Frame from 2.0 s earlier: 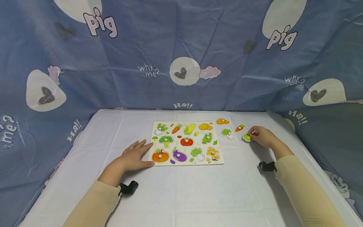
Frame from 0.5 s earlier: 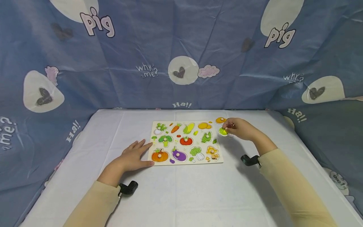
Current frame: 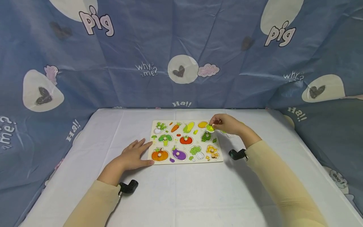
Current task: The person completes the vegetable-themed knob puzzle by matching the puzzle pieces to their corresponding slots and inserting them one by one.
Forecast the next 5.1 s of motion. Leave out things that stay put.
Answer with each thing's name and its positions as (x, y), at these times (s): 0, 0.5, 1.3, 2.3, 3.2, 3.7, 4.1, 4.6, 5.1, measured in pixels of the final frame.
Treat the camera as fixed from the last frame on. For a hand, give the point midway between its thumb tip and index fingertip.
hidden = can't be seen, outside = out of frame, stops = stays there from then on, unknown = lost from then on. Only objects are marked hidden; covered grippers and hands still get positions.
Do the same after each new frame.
yellow-green corn puzzle piece: (210, 128) (199, 128) (188, 130) stops
right hand: (208, 127) (196, 126) (186, 128) (183, 127) (186, 126) (197, 125) (207, 125) (217, 127) (223, 130)

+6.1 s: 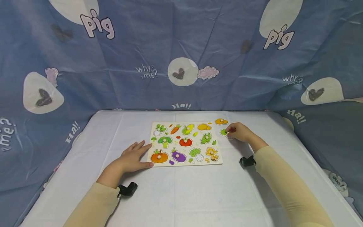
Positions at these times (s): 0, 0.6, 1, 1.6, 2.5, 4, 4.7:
green-white cabbage puzzle piece: (226, 134) (225, 134) (225, 135) (220, 138) (207, 145) (195, 154) (195, 154)
right hand: (223, 134) (223, 135) (222, 135) (217, 140) (205, 146) (192, 155) (192, 156)

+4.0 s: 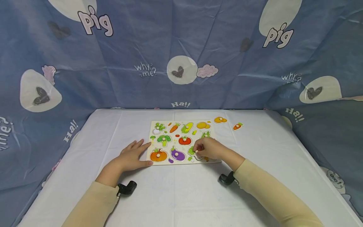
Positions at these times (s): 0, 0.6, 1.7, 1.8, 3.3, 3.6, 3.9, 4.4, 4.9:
right hand: (192, 153) (192, 154) (197, 150) (197, 150) (232, 128) (234, 125) (234, 125) (233, 125) (232, 127)

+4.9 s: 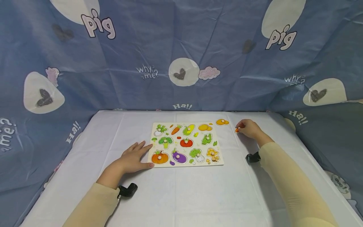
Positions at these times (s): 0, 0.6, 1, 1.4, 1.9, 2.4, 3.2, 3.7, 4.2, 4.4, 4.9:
orange carrot puzzle piece: (238, 130) (238, 131) (236, 132) (233, 133) (227, 133) (217, 132) (195, 131) (184, 132) (178, 131) (175, 131) (174, 131)
right hand: (234, 129) (234, 131) (232, 132) (229, 133) (222, 132) (213, 131) (191, 130) (180, 131) (174, 130) (173, 129) (171, 131)

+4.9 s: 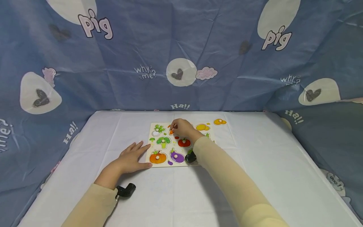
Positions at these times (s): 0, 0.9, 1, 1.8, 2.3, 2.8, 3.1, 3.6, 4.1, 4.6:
right hand: (169, 130) (168, 130) (168, 130) (171, 129) (182, 126) (196, 123) (205, 121) (215, 119) stops

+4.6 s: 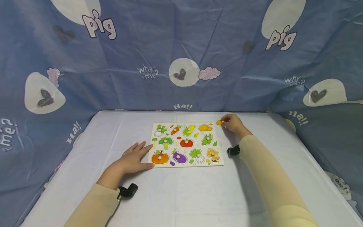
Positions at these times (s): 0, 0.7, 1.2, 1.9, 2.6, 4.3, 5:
golden potato puzzle piece: (221, 122) (220, 124) (219, 125) (212, 126) (203, 127) stops
right hand: (218, 122) (217, 124) (216, 124) (208, 125) (200, 126) (201, 127) unknown

